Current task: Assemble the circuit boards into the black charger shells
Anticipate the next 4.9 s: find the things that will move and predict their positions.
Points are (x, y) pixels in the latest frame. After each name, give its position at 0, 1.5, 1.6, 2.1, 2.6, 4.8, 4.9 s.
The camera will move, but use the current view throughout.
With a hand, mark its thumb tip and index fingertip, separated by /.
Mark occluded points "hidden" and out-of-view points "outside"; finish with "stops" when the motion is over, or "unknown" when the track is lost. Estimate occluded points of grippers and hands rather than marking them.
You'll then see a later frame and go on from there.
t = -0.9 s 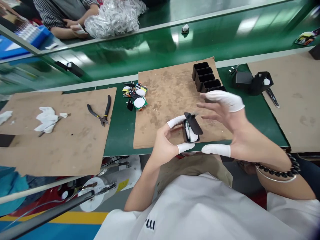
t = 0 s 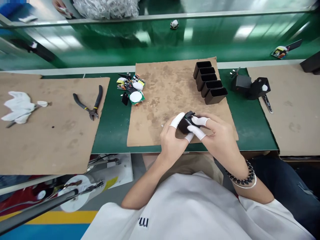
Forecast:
black charger shell with circuit board inside: (187, 123) (193, 123) (197, 116) (191, 133) (183, 135) (161, 40) (161, 40)
green circuit board with white pad and black cover: (280, 52) (280, 52) (280, 52) (280, 52) (280, 52) (188, 53) (188, 40)
left hand: (189, 130)/(183, 114) (180, 128)/(178, 110) (171, 125)/(168, 109) (201, 137)/(186, 119) (202, 135)/(186, 122) (186, 150)/(186, 143) (184, 155)/(186, 142)
right hand: (191, 126)/(190, 125) (193, 128)/(187, 125) (195, 125)/(190, 122) (196, 122)/(188, 119) (188, 127)/(181, 129) (174, 49)/(179, 47) (177, 34)/(178, 40)

